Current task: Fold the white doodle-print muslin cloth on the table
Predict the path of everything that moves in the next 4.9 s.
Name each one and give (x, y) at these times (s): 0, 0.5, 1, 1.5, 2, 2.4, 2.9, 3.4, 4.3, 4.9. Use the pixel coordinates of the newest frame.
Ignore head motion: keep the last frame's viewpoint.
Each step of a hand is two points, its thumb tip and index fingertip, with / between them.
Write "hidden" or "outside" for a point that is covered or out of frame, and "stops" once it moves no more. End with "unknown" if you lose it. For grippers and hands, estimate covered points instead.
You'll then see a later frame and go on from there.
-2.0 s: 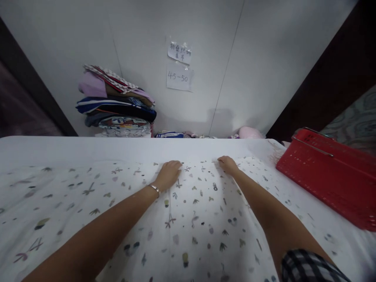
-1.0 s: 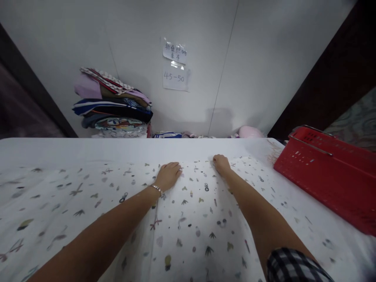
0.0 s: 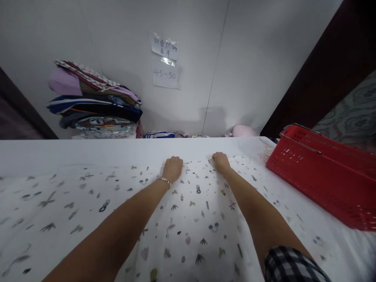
left hand: (180, 164)/(181, 167) (182, 165)/(183, 167) (183, 164)/(185, 165) (187, 164)/(188, 165) (184, 165)/(188, 165) (186, 161)/(187, 163) (184, 160)/(184, 161) (189, 161)/(190, 161) (206, 175)/(203, 166) (206, 175)/(204, 166)
right hand: (215, 158)/(213, 160) (214, 158)/(213, 159) (214, 158)/(212, 159) (222, 159)/(220, 161) (224, 161)/(222, 161) (222, 158)/(220, 161) (222, 156)/(220, 158) (221, 156)/(220, 158) (233, 160)/(233, 156) (241, 157)/(237, 157)

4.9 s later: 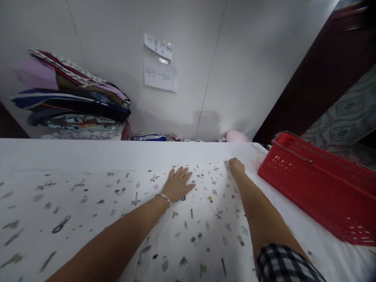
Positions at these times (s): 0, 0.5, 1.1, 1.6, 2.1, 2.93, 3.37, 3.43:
left hand: (194, 184)/(193, 174) (194, 184)/(192, 173) (189, 173)/(188, 170) (181, 166)/(182, 167) (183, 168)/(185, 168) (194, 181)/(195, 173) stops
right hand: (233, 164)/(229, 164) (232, 163)/(230, 161) (219, 163)/(216, 165) (220, 161)/(216, 160) (217, 162)/(214, 161) (220, 164)/(224, 160) (226, 166)/(229, 163) (228, 168)/(230, 165)

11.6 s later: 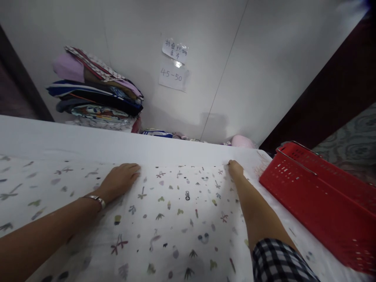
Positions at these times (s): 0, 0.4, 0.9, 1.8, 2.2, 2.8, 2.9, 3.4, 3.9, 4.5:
white doodle-print muslin cloth: (136, 226) (132, 234) (132, 244) (131, 241) (133, 238) (131, 240) (134, 239) (132, 240) (133, 240) (129, 238)
left hand: (138, 173)/(140, 172) (131, 179)/(134, 178) (131, 190)/(133, 179) (128, 166)/(130, 167) (127, 166)/(131, 168) (116, 168)/(122, 165) (100, 167)/(108, 165) (65, 170)/(71, 170) (67, 164)/(74, 164) (87, 184)/(93, 171)
right hand: (231, 165)/(229, 164) (216, 171)/(215, 167) (191, 183)/(191, 174) (158, 167)/(157, 169) (159, 167)/(157, 169) (133, 182)/(137, 171) (131, 185)/(136, 173) (131, 184)/(136, 173) (131, 185)/(136, 173) (134, 185)/(137, 174)

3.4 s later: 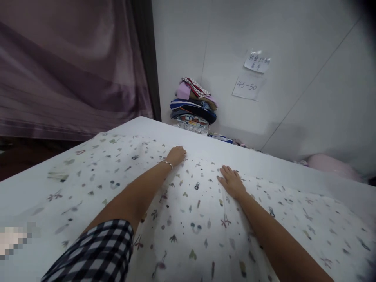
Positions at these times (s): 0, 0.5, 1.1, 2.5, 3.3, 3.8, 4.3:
white doodle-print muslin cloth: (221, 222) (222, 222) (219, 218) hidden (214, 215) (207, 217) (207, 218)
left hand: (184, 155)/(185, 156) (185, 152)/(186, 153) (196, 168)/(196, 160) unknown
right hand: (219, 178)/(220, 169) (219, 178)/(220, 169) (220, 178)/(219, 170) (199, 188)/(199, 177) stops

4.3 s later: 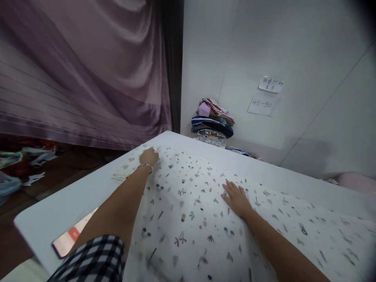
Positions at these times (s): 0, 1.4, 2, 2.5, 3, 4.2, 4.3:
white doodle-print muslin cloth: (235, 227) (294, 281) (293, 277) (294, 281) (293, 279) (266, 259) (266, 261)
left hand: (158, 154)/(156, 154) (220, 195)/(218, 199) (219, 196)/(221, 200) (220, 197)/(221, 199) (221, 199)/(222, 203) (147, 196)/(144, 202) (147, 196)/(143, 199)
right hand: (223, 196)/(223, 186) (230, 206)/(229, 204) (221, 196)/(220, 198) (223, 196)/(222, 201) (222, 194)/(223, 203) (225, 189)/(226, 192) (226, 188)/(226, 191)

